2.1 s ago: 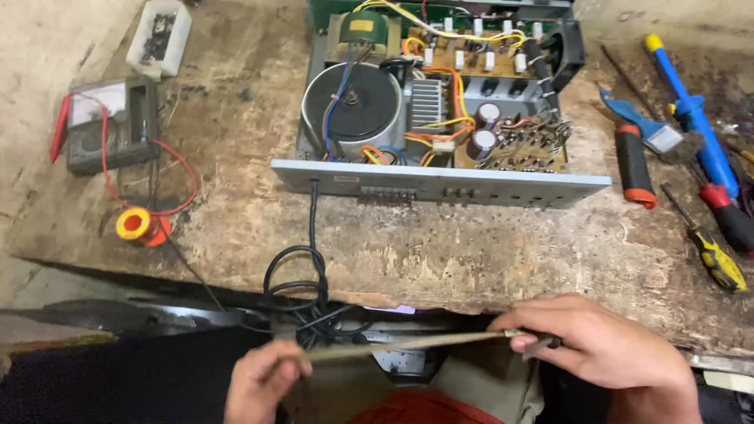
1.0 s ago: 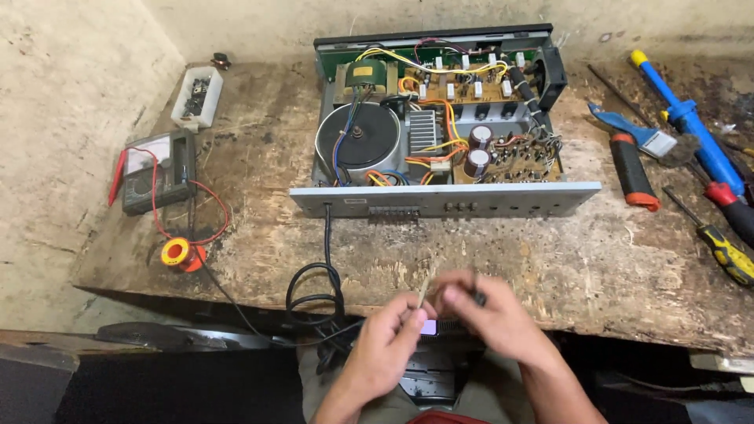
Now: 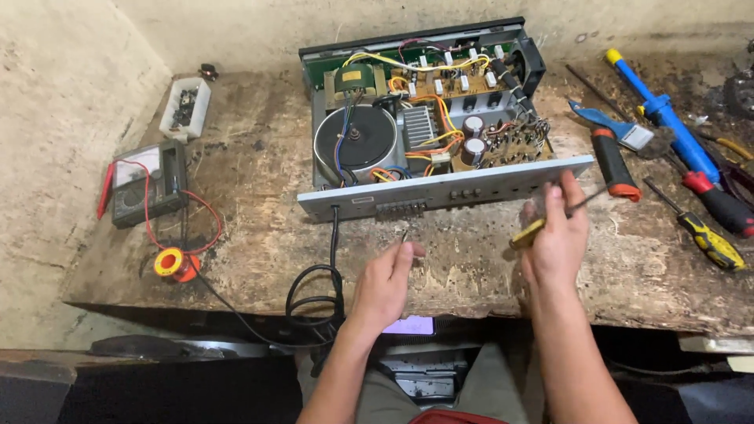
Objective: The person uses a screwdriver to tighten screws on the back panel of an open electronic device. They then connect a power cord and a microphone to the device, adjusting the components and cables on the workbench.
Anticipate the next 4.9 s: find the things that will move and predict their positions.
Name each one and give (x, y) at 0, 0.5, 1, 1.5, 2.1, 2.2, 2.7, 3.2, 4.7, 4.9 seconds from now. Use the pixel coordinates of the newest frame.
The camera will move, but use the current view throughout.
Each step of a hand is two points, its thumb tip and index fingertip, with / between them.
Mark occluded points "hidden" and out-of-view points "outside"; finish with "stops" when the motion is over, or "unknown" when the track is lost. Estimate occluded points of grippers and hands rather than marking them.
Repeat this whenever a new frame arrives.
screwdriver with brown and pale yellow handle: (551, 219) (459, 251) (461, 242) (412, 267) (410, 261) (409, 260) (406, 261) (400, 259) stops
grey-beige two-wire cable: (401, 250) (410, 262) (379, 239) (372, 242) (373, 240) (374, 239) (363, 225) (368, 228) (358, 334) (360, 334)
left hand: (410, 246)/(427, 256) (413, 260)/(410, 294) (388, 229)/(392, 228) (385, 228)/(390, 228) (384, 229)/(393, 231) (383, 225)/(392, 228) (366, 217)/(361, 206) (384, 217)/(386, 208) (387, 216)/(386, 215) (387, 211)/(386, 214)
right hand: (554, 192)/(567, 177) (424, 256)/(424, 253) (447, 249)/(454, 220) (418, 272)/(406, 255) (415, 266)/(402, 252) (411, 266)/(401, 253) (414, 264)/(400, 252) (399, 267)/(395, 252) stops

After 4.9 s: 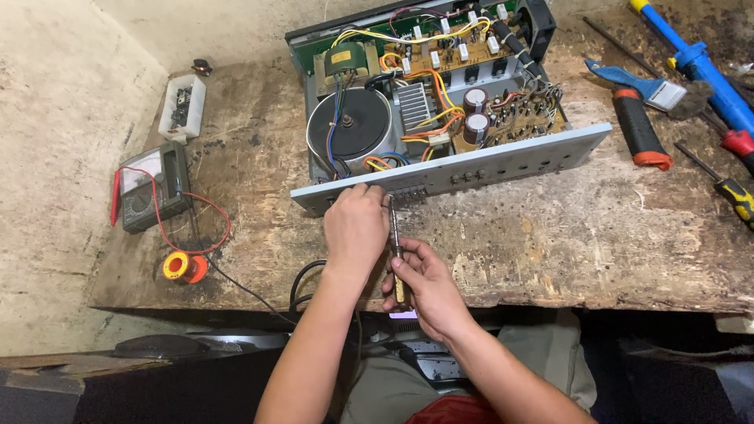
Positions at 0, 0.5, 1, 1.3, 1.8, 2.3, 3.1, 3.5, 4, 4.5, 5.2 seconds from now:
screwdriver with brown and pale yellow handle: (397, 250) (397, 250) (396, 249) (397, 250) (398, 252) (396, 252) (404, 250) (400, 250) (401, 252) (417, 265) (414, 251)
left hand: (381, 202)/(380, 205) (384, 195)/(382, 196) (385, 195)/(385, 195) (385, 196)/(385, 196) (384, 196)/(384, 196) (384, 196)/(384, 198) (384, 196)/(384, 197) (384, 196)/(385, 198) (384, 197)/(385, 194) (392, 243)/(370, 217) (374, 207)/(375, 203)
right hand: (395, 261)/(392, 244) (396, 260)/(393, 243) (401, 256)/(389, 243) (397, 252)/(394, 246) (399, 247)/(391, 250) (398, 246)/(391, 248) (409, 241)/(395, 251) (408, 242)/(389, 249) (410, 236)/(393, 250) (419, 262)/(404, 250) (414, 251)/(401, 241)

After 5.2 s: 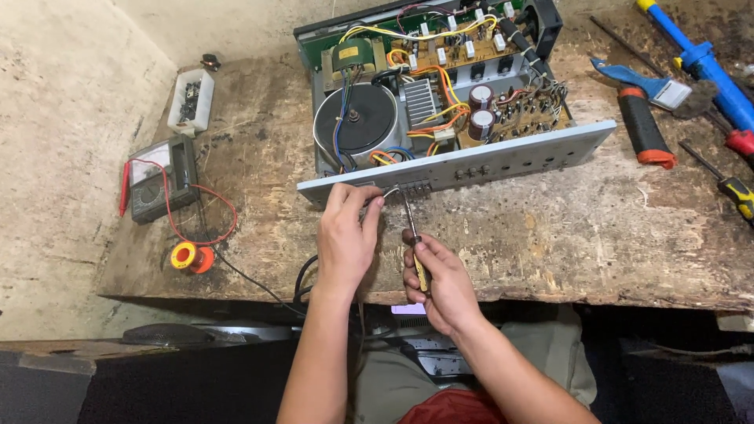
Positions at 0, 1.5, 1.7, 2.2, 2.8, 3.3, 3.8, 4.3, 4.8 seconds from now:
left hand: (378, 199)/(379, 195) (391, 190)/(390, 194) (391, 187)/(389, 191) (395, 186)/(392, 189) (399, 187)/(395, 189) (401, 189)/(394, 194) stops
right hand: (417, 244)/(404, 234) (412, 243)/(413, 229) (425, 241)/(416, 231) (412, 242)/(411, 232) (421, 235)/(409, 227) (421, 231)/(409, 234) (414, 237)/(404, 237) (408, 234)/(400, 235) (416, 227)/(399, 235)

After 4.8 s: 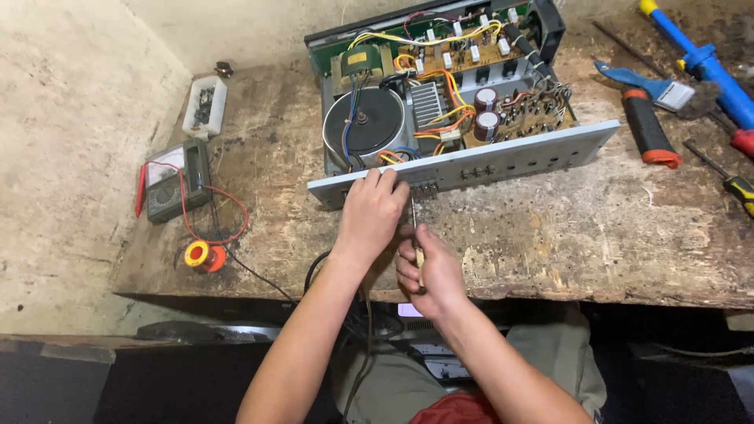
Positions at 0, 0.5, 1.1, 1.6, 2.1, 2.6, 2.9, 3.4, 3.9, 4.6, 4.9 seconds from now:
open amplifier chassis: (447, 100) (447, 100) (447, 100) (447, 100) (436, 93) (431, 102) (437, 103) (424, 137) (396, 143) (374, 134) (374, 134)
screwdriver with brown and pale yellow handle: (417, 241) (419, 237) (461, 261) (703, 166) (708, 154) stops
grey-beige two-wire cable: (369, 320) (367, 320) (361, 274) stops
black power cord: (351, 318) (351, 318) (342, 307) (298, 302) (272, 223) (313, 218) (313, 218) (313, 218) (313, 218) (380, 289) (378, 285)
left hand: (402, 189)/(400, 193) (379, 211)/(386, 195) (340, 274)/(327, 265) (264, 205)/(256, 205) (297, 123)/(297, 123) (345, 19)/(330, 21) (335, 23)/(323, 31) (296, 88)/(283, 93) (268, 145)/(257, 163) (346, 292)/(309, 272) (332, 295)/(317, 285)
right hand: (423, 224)/(406, 232) (423, 222)/(407, 225) (457, 259)/(446, 243) (659, 173)/(690, 136) (550, 132)/(610, 133) (542, 133)/(614, 128) (551, 124)/(622, 127) (542, 111)/(614, 97) (515, 58)/(549, 30) (495, 235)/(479, 195) (364, 354)/(321, 295)

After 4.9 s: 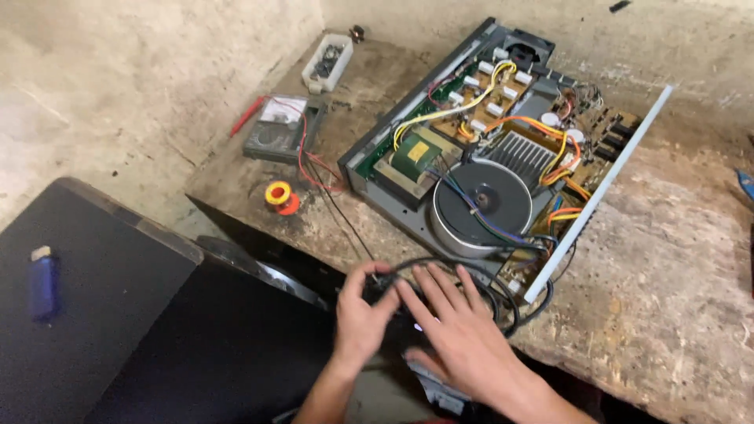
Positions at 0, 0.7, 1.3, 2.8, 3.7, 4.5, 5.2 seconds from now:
grey-beige two-wire cable: (408, 275) (408, 275) (408, 275) (429, 338) (517, 373) (520, 387) (524, 315)
black power cord: (430, 294) (432, 315) outside (698, 317) stops
thin black multimeter lead: (351, 230) (278, 193) (357, 248) stops
left hand: (398, 288)/(388, 272) (244, 171)/(231, 156) (363, 257)/(308, 217) (337, 299)/(334, 307) (346, 309)/(338, 308) (369, 328)/(355, 316) (422, 351)/(419, 339)
right hand: (408, 356)/(399, 285) (422, 324)/(423, 313) outside (394, 353)/(402, 326) (449, 346)/(447, 353) (459, 351)/(443, 350) (564, 403)/(564, 410)

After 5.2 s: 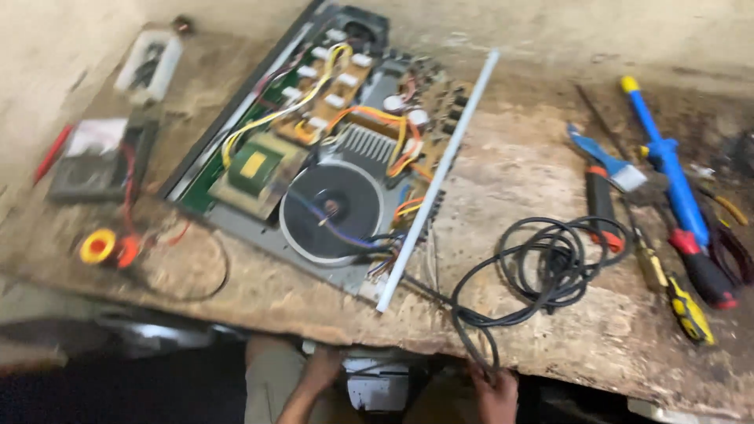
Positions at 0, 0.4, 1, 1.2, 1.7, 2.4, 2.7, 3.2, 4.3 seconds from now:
open amplifier chassis: (336, 153) (336, 153) (337, 160) (336, 157) (319, 142) (334, 156) stops
grey-beige two-wire cable: (434, 289) (435, 282) (457, 369) stops
black power cord: (542, 269) (542, 269) (542, 269) (542, 269) (542, 269) (542, 269) (542, 269) (569, 255) (604, 297)
left hand: (345, 352)/(342, 340) (395, 372)/(398, 365) (203, 180)/(178, 156) (186, 183)/(175, 161) (150, 202)/(155, 200) (196, 242)/(188, 246) (193, 238)/(183, 239) (530, 367)/(533, 323) (660, 362)/(604, 293)
right hand: (473, 366)/(475, 371) (568, 380)/(553, 399) (357, 331)/(409, 280) (374, 316)/(405, 272) (414, 262)/(429, 220) (428, 367)/(433, 298) (640, 331)/(646, 320) (580, 281)/(600, 275) (623, 337)/(616, 337)

